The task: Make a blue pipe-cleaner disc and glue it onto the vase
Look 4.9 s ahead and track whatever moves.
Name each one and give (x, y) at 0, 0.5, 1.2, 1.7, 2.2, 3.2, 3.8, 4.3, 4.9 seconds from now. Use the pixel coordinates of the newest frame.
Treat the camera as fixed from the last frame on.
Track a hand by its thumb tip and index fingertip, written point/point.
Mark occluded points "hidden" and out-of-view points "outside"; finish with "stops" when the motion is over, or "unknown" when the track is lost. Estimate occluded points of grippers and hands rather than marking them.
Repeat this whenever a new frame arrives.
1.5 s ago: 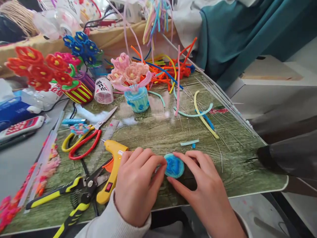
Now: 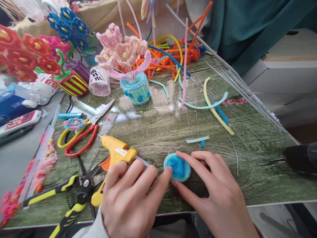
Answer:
blue pipe-cleaner disc: (177, 168) (177, 167) (178, 167) (177, 167) (179, 168) (180, 168) (180, 168) (180, 169) (200, 201)
left hand: (162, 175)/(170, 169) (161, 179)/(171, 169) (164, 181)/(169, 170) (166, 181)/(170, 170) (165, 167)/(168, 169) (173, 167)/(169, 169) (166, 173)/(170, 171) (145, 165)/(144, 162) (110, 181)/(114, 189)
right hand: (179, 176)/(179, 154) (179, 176)/(179, 154) (180, 176)/(180, 155) (179, 176)/(180, 156) (179, 177)/(179, 156) (180, 176)/(181, 156) (180, 176)/(180, 156) (180, 177)/(183, 159) outside/(205, 168)

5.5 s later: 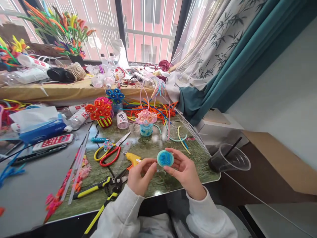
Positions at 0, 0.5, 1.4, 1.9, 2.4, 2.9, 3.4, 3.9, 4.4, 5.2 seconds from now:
tiny blue pipe-cleaner piece: hidden (178, 162) (172, 157) (168, 153) hidden hidden hidden hidden hidden hidden
tiny blue pipe-cleaner piece: (180, 157) (180, 157) (180, 157) hidden hidden hidden (179, 156) (180, 156) (187, 163) (179, 159)
left hand: (156, 164)/(157, 166) (160, 159)/(159, 163) (165, 163)/(162, 170) (160, 159)/(159, 166) (160, 160)/(159, 167) (160, 160)/(160, 166) (161, 161)/(160, 168) (161, 161)/(160, 169) (162, 164)/(161, 171) (174, 164)/(173, 164)
right hand: (164, 168)/(165, 150) (189, 161)/(188, 159) (175, 158)/(174, 160) (169, 155)/(169, 157) (170, 156)/(170, 158) (178, 153)/(178, 154) (181, 156)/(181, 158) (182, 155)/(183, 159) (192, 161)/(190, 163) (183, 161)/(183, 162)

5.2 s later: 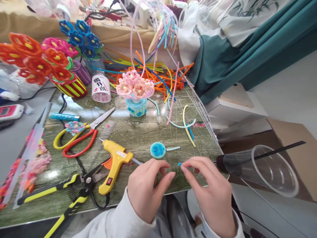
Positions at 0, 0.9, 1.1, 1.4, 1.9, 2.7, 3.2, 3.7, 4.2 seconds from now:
tiny blue pipe-cleaner piece: (179, 165) (167, 167) (164, 165) (165, 166) (168, 163) (167, 160) (160, 158) (159, 157) hidden
left hand: (170, 172)/(169, 170) (165, 169)/(167, 173) (163, 166)/(163, 170) (164, 165)/(165, 171) (162, 162)/(163, 166) (163, 160)/(165, 166) (155, 159)/(158, 165) (154, 157)/(157, 163) (155, 154)/(156, 160)
right hand: (185, 167)/(184, 170) (174, 164)/(174, 169) (180, 159)/(182, 169) (169, 165)/(168, 172) (168, 164)/(167, 171) (173, 158)/(169, 158) (172, 153)/(164, 149) (171, 151)/(166, 147) (168, 153)/(166, 143)

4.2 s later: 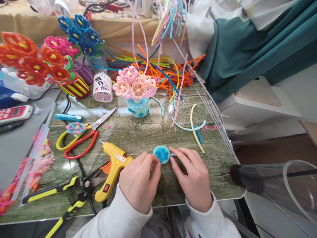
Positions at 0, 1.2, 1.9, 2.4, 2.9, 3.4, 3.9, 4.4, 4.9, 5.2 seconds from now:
black and yellow pliers: (79, 187) (79, 187) (79, 187) (79, 187) (79, 187) (79, 187) (79, 187) (78, 194) (70, 200) (37, 213)
tiny blue pipe-cleaner piece: hidden hidden hidden hidden (139, 216) (134, 196) (119, 199) (105, 201) (63, 230) (77, 210)
left hand: (156, 161)/(157, 167) (155, 154)/(154, 158) (148, 192)/(153, 196) (121, 212)/(127, 218) (128, 213)/(140, 212) (123, 200)/(129, 199) (118, 197)/(124, 196) (62, 206)/(69, 182) (50, 227)/(47, 196) outside/(20, 211)
right hand: (172, 159)/(169, 148) (164, 161)/(169, 152) (165, 154)/(164, 156) (165, 163)/(166, 165) (139, 212)/(135, 205) (139, 195)/(137, 193) (126, 192)/(128, 194) (105, 205)/(107, 210) (68, 230)/(71, 234) (80, 211)/(79, 218)

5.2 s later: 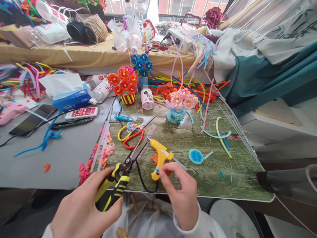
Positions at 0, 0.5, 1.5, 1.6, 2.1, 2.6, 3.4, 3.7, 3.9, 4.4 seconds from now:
black and yellow pliers: (120, 175) (146, 183) hidden hidden hidden (120, 177) (126, 160) stops
tiny blue pipe-cleaner piece: (158, 171) (164, 153) (153, 151) (151, 150) (142, 148) (146, 144) (161, 152) (172, 156) (180, 159) (192, 159)
left hand: (113, 193)/(116, 169) (139, 196)/(139, 174) unknown
right hand: (161, 172)/(160, 176) (167, 156)/(164, 156) (156, 155)/(153, 155) (153, 153)/(151, 154) (145, 150)/(142, 150) (146, 145)/(145, 148) (162, 151)/(159, 154) (169, 160)/(168, 161) (181, 160)/(178, 162) (193, 161)/(190, 164)

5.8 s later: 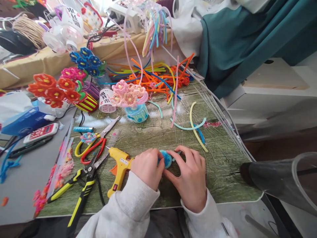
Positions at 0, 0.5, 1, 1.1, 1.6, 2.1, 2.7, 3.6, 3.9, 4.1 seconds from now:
tiny blue pipe-cleaner piece: hidden hidden (159, 163) (160, 163) hidden hidden hidden (139, 195) stops
left hand: (159, 159)/(160, 161) (151, 157)/(152, 158) (160, 162)/(162, 163) (161, 161)/(162, 162) (162, 160)/(163, 162) (143, 172)/(145, 175) (139, 192)/(143, 194) (124, 178)/(112, 170) (128, 175)/(117, 166) (123, 176)/(117, 166)
right hand: (164, 162)/(168, 153) (162, 165)/(168, 153) (162, 165)/(169, 153) (163, 164)/(168, 153) (165, 162)/(168, 154) (165, 166)/(173, 153) (166, 167)/(169, 153) (155, 191)/(154, 191) (144, 194)/(145, 192) (146, 193)/(143, 196)

